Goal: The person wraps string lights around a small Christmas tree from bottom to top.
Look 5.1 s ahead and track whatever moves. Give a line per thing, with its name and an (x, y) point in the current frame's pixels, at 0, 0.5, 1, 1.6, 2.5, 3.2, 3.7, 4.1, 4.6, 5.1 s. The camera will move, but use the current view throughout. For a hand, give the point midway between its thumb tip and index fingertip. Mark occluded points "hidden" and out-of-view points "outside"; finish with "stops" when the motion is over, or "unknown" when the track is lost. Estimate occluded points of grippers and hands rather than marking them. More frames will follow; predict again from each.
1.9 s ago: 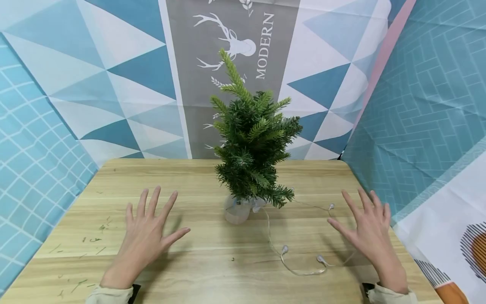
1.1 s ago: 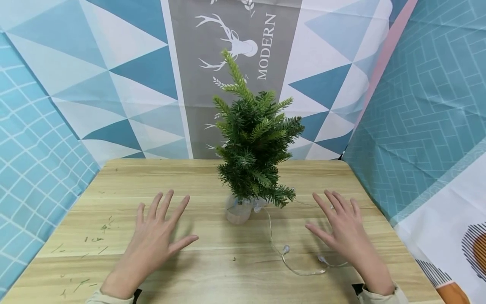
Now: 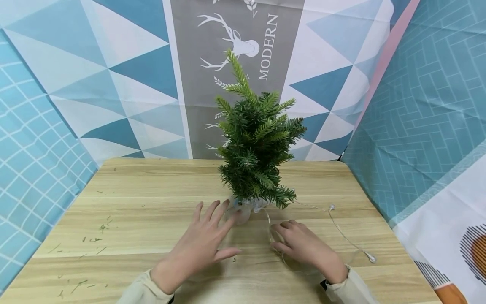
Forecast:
string lights with clear bulbs: (343, 236) (344, 238) (266, 241) (283, 227) (305, 219) (326, 218) (331, 205) (330, 214) (330, 209) (341, 187)
left hand: (237, 232) (262, 236) (256, 244) (265, 230) (257, 223) (257, 227) (269, 228) (268, 228) (262, 231) (267, 252)
right hand: (267, 238) (266, 241) (268, 255) (292, 237) (315, 228) (342, 213) (351, 193) (351, 241) (360, 202) (385, 161)

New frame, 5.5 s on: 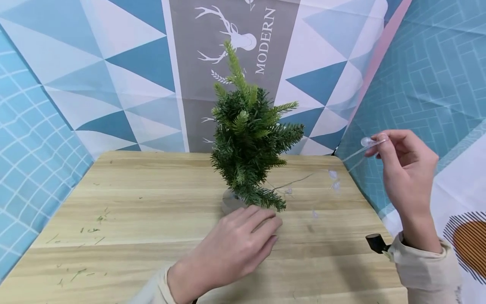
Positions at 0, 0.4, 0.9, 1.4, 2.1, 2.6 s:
string lights with clear bulbs: (333, 175) (323, 164) (321, 162) (320, 149) (313, 88) (287, 63)
left hand: (276, 232) (286, 217) (290, 217) (266, 205) (193, 51) (231, 19)
right hand: (377, 138) (365, 114) (353, 85) (349, 75) (323, 29) (284, 12)

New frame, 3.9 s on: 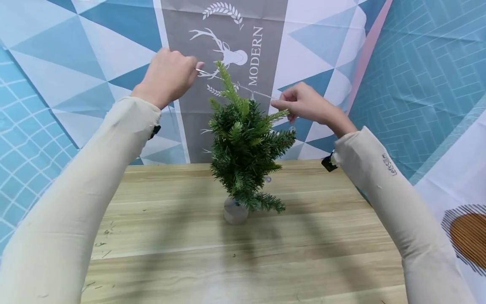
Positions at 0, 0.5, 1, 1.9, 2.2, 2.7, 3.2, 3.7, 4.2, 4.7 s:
string lights with clear bulbs: (251, 90) (210, 89) (190, 95) (160, 123) (155, 121) (150, 156) (168, 170) (220, 158) (252, 166) (274, 166)
left hand: (187, 70) (185, 87) (139, 82) (111, 116) (134, 106) (118, 112) (119, 151) (148, 167) (190, 190) (218, 191)
right hand: (275, 108) (289, 128) (283, 134) (269, 176) (191, 191) (167, 205) (209, 203) (269, 173) (311, 160) (342, 152)

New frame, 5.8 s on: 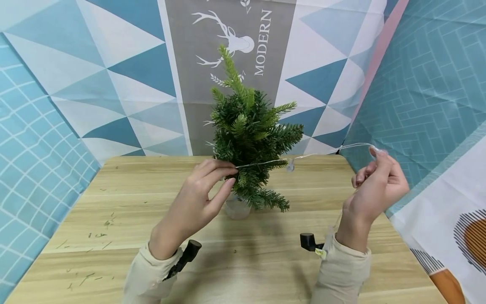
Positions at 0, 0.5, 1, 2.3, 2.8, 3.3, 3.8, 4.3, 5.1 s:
string lights with clear bulbs: (292, 160) (286, 169) (283, 169) (280, 177) (285, 167) (288, 161) (288, 169) (293, 161) (280, 97)
left hand: (231, 177) (229, 172) (230, 172) (229, 175) (215, 167) (207, 164) (200, 161) (179, 105) (204, 35)
right hand: (372, 155) (366, 149) (356, 151) (333, 159) (341, 142) (343, 114) (330, 99) (313, 75) (269, 30)

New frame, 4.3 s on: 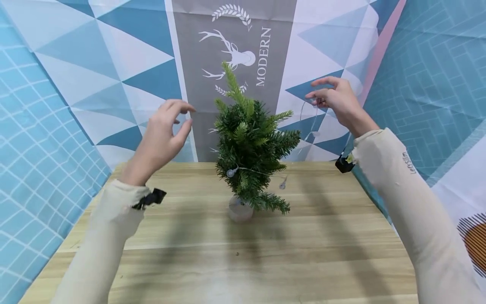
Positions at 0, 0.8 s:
string lights with clear bulbs: (292, 165) (279, 105)
left hand: (187, 114) (209, 53)
right hand: (309, 85) (267, 46)

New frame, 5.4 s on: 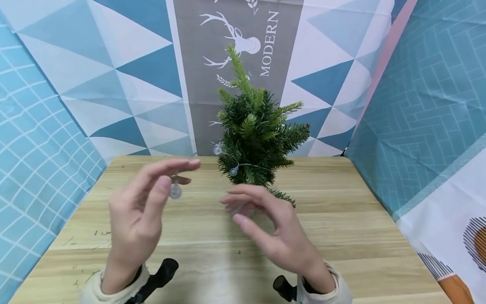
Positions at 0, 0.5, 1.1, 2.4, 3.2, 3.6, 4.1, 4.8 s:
string lights with clear bulbs: (218, 152) (230, 170) (225, 177) (244, 164) (269, 151) (269, 142) (260, 141) (260, 144)
left hand: (171, 169) (226, 198) (213, 172) (234, 146) (248, 170) (242, 177) (248, 187) (233, 181)
right hand: (229, 205) (221, 214) (226, 210) (260, 193) (316, 179) (343, 136) (301, 105) (264, 85)

